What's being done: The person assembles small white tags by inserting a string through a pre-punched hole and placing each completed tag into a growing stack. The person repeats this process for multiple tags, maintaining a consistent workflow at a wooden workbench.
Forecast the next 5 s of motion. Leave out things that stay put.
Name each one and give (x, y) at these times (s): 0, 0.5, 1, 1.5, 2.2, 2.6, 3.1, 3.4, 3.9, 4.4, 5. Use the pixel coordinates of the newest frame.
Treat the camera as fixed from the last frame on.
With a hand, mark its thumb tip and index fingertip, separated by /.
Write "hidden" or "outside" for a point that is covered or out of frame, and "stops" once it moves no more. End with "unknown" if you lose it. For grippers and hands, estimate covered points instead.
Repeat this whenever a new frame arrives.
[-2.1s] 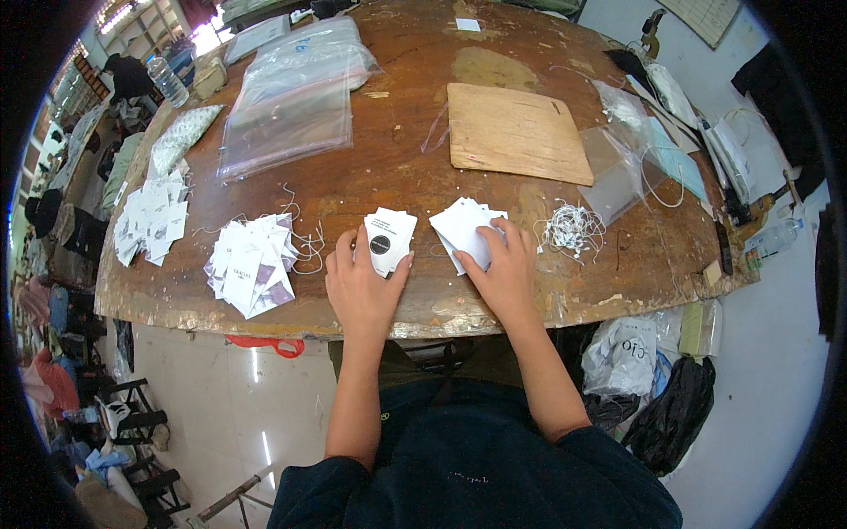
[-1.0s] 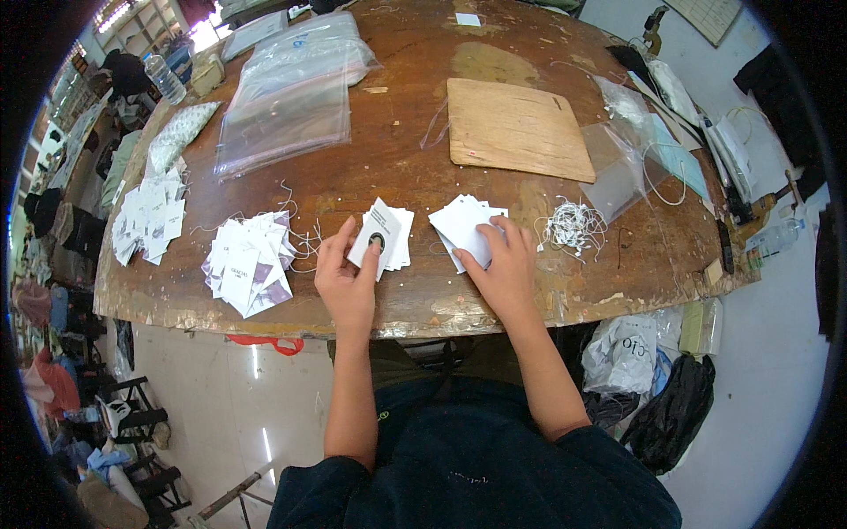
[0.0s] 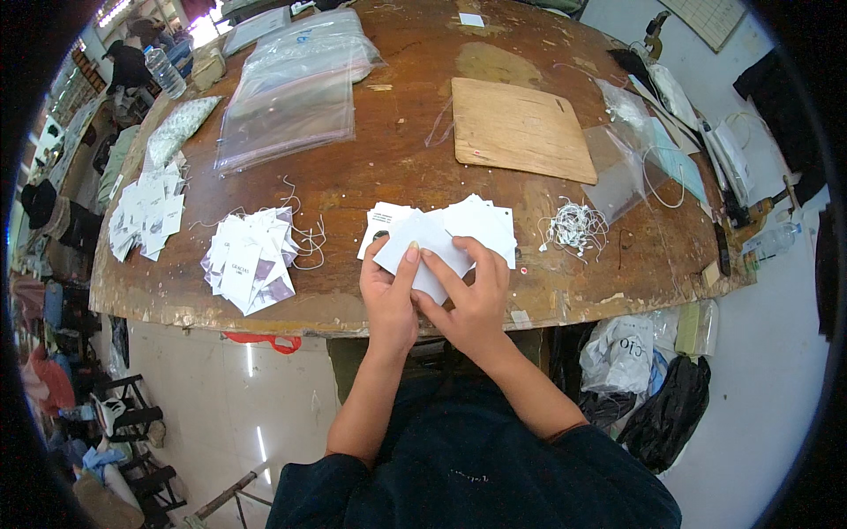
printed tag with black circle: hidden hidden (416, 254) (419, 254) (421, 269) (425, 275) (409, 276) (414, 269) (411, 275) (420, 273) (273, 258)
white-backed square tag: (423, 257) (421, 258) (424, 274) (426, 276) (428, 289) (434, 295) (422, 301) (422, 289) (418, 293) (423, 282) (282, 270)
white string: hidden hidden hidden hidden (548, 232) (592, 197) (448, 278) (528, 256) (440, 259) (435, 262) hidden
left hand: (409, 249)/(396, 231) (407, 249)/(396, 232) (418, 262)/(403, 244) (421, 261)/(409, 238) (423, 274)/(414, 250) (433, 282)/(429, 255) (410, 281)/(411, 259) (416, 274)/(405, 246) (415, 281)/(410, 265) (427, 293)/(426, 279) (296, 271)/(292, 254)
right hand: (417, 294)/(427, 254) (414, 298)/(425, 257) (439, 237)/(433, 240) (443, 242)/(437, 241) (545, 257)/(538, 244) (600, 185)/(601, 170) (447, 285)/(439, 276) (551, 240)/(547, 247) (443, 259)/(443, 255) (436, 261)/(430, 259) (490, 219)/(499, 213)

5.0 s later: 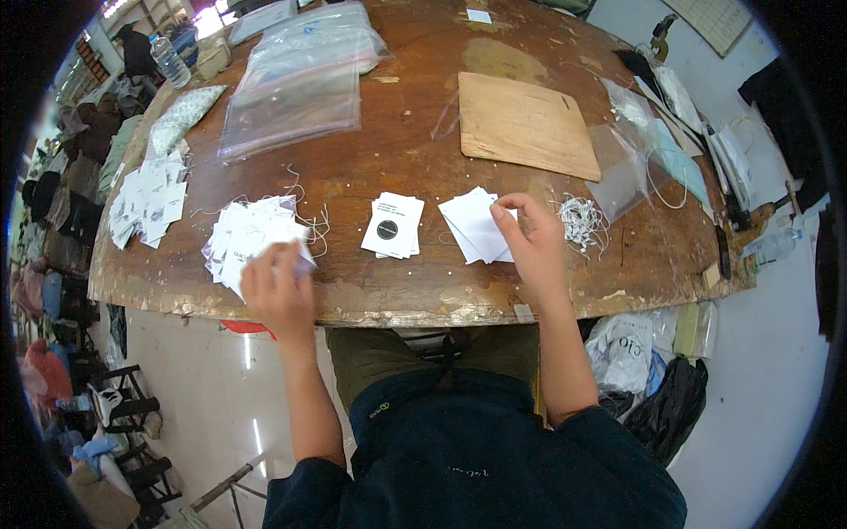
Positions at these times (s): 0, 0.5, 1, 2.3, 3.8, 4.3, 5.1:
printed tag with black circle: (390, 224) (392, 225) (392, 221) (423, 230) (440, 265) (486, 288) (420, 256)
white-backed square tag: (476, 222) (475, 221) (474, 216) (425, 243) (453, 285) (482, 307) (429, 276)
white string: hidden hidden hidden hidden (627, 194) (439, 251) (463, 246)
left hand: (298, 259)/(295, 242) (408, 243)/(372, 215) (400, 241)/(368, 209) (404, 234)/(410, 215) (445, 268)/(451, 249) (484, 292)/(491, 273) (420, 261)/(423, 246)
right hand: (495, 212)/(504, 206) (468, 244)/(490, 216) (468, 239)/(486, 213) (414, 280)/(425, 229) (633, 199)/(620, 185) (541, 259)/(475, 252) (475, 238)/(470, 239)

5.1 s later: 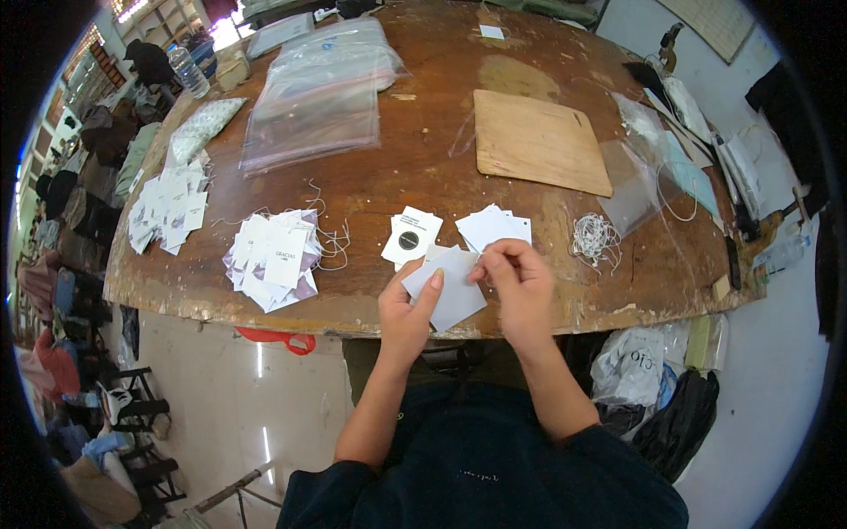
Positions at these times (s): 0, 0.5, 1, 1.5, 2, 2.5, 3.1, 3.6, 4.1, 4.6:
printed tag with black circle: (438, 270) (443, 276) (444, 299) (297, 262) stops
white-backed square tag: (446, 290) (445, 291) (415, 292) hidden hidden hidden hidden hidden hidden hidden
printed tag with black circle: (412, 235) (412, 235) (412, 235) (412, 235) (414, 234) (395, 234) (434, 248) (432, 243) (437, 242) (419, 247)
white-backed square tag: (490, 227) (490, 227) (490, 227) (490, 227) (490, 234) (502, 228) (437, 263) (435, 260) (444, 257) (436, 264)
left hand: (438, 275)/(440, 260) (449, 283)/(444, 266) (461, 321)/(471, 320) (398, 255)/(375, 236) (424, 254)/(393, 231) (390, 246)/(361, 219) (426, 255)/(422, 235) (421, 252)/(419, 234) (424, 251)/(422, 235) (411, 258)/(403, 241)
right hand: (490, 254)/(486, 254) (466, 265)/(470, 261) (486, 245)/(492, 261) (489, 256)/(508, 235) (490, 259)/(507, 237) (495, 255)/(511, 231) (431, 299)/(440, 255) (428, 296)/(436, 254) (431, 294)/(442, 252) (568, 267)/(571, 253)

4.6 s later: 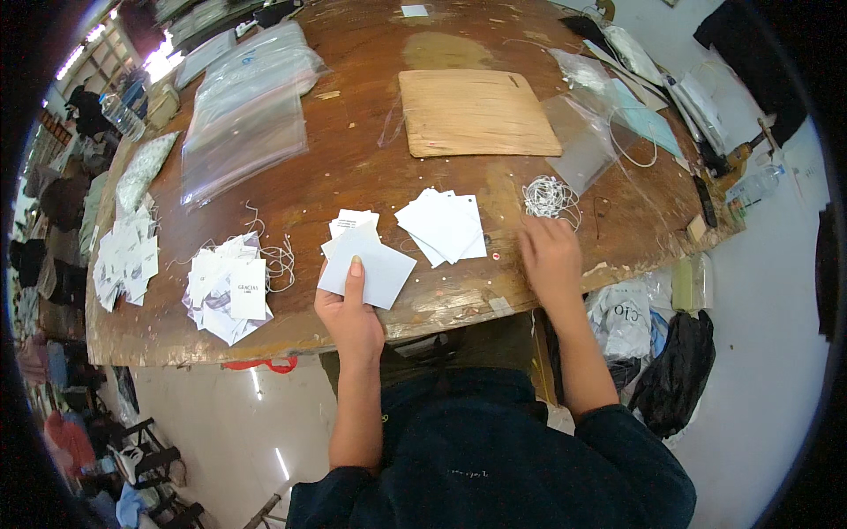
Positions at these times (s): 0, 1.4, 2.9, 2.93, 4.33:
printed tag with black circle: (357, 251) (387, 259) (262, 277) stops
white-backed square tag: (368, 270) (394, 276) hidden hidden hidden
printed tag with black circle: (351, 226) (351, 226) (351, 226) (351, 226) (374, 242)
white-backed square tag: (441, 225) (441, 225) (441, 225) (436, 223) (378, 257)
left hand: (354, 263)/(345, 246) (386, 263)/(377, 243) (287, 274)/(259, 257) (301, 270)/(271, 252) (361, 264)/(354, 235)
right hand: (526, 237)/(526, 223) (551, 183)/(548, 170) (454, 229)/(465, 209) (450, 234)/(462, 211) (389, 298)/(385, 250)

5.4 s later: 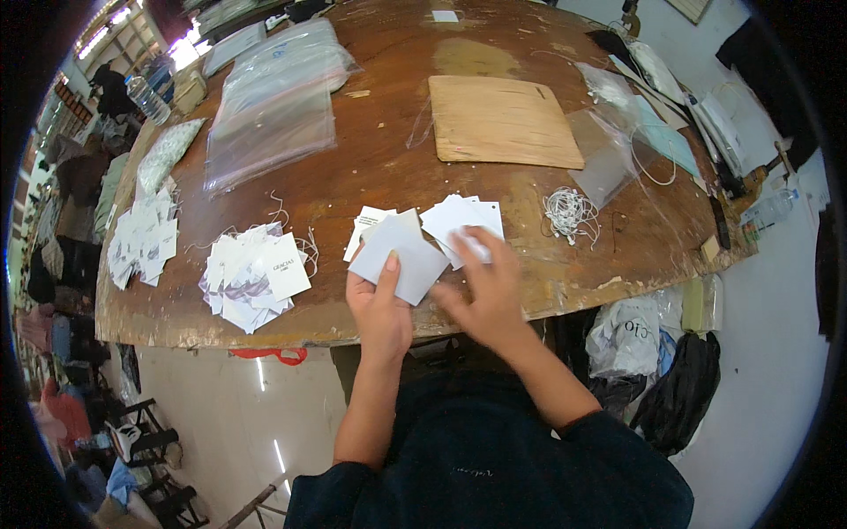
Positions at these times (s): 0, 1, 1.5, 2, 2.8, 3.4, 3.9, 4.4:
printed tag with black circle: (394, 241) (468, 284) (467, 305) (406, 265) (421, 289) hidden hidden hidden
white-backed square tag: (400, 261) (463, 301) (462, 320) (411, 279) (386, 287) hidden hidden hidden
white string: hidden (429, 252) (491, 239) (430, 251) (444, 262) hidden hidden hidden
printed tag with black circle: (367, 230) (367, 230) (367, 230) (367, 230) (367, 230) (372, 237) (358, 246) (401, 237)
white-backed square tag: (458, 222) (458, 222) (458, 222) (458, 222) (458, 222) (456, 227) (457, 224) (405, 260)
left hand: (388, 256)/(371, 233) (463, 298)/(464, 262) (460, 314)/(460, 286) (412, 275)/(404, 251) (425, 305)/(435, 303) (377, 254)/(347, 232) (354, 250)/(333, 221) (382, 262)/(377, 235)
right hand: (444, 283)/(453, 239) (475, 245)/(461, 248) (519, 194)/(506, 195) (432, 257)/(436, 257) (443, 244)/(447, 258) (461, 251)/(477, 227) (461, 253)/(472, 222) (403, 297)/(409, 248)

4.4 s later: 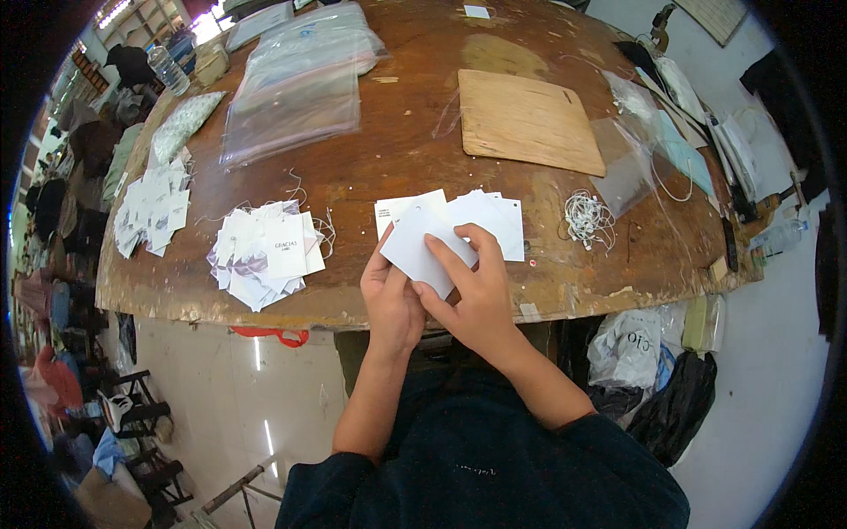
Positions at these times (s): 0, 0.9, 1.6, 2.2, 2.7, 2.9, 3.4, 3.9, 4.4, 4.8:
printed tag with black circle: (423, 225) (425, 227) (437, 228) (426, 225) (420, 225) (419, 227) (436, 242) (442, 262) (448, 262) (436, 251)
white-backed square tag: (427, 249) (421, 249) (438, 249) (433, 248) (425, 248) (425, 248) (439, 259) (453, 284) (458, 282) (438, 268)
white string: hidden hidden hidden hidden hidden hidden (587, 219) (481, 254) (482, 243) (475, 246)
left hand: (401, 250)/(397, 221) (402, 242)/(413, 224) (420, 242)/(420, 224) (416, 238)/(411, 220) (408, 241)/(404, 222) (407, 242)/(404, 224) (427, 253)/(425, 232) (441, 268)/(444, 245) (441, 267)/(445, 245) (427, 261)/(420, 238)
right hand: (420, 286)/(431, 237) (417, 286)/(427, 239) (437, 285)/(450, 238) (589, 213)/(590, 206) (664, 207)/(663, 206) (641, 217)/(649, 204) (571, 215)/(571, 206) (475, 259)/(466, 253) (472, 264)/(464, 254) (495, 242)/(492, 249)

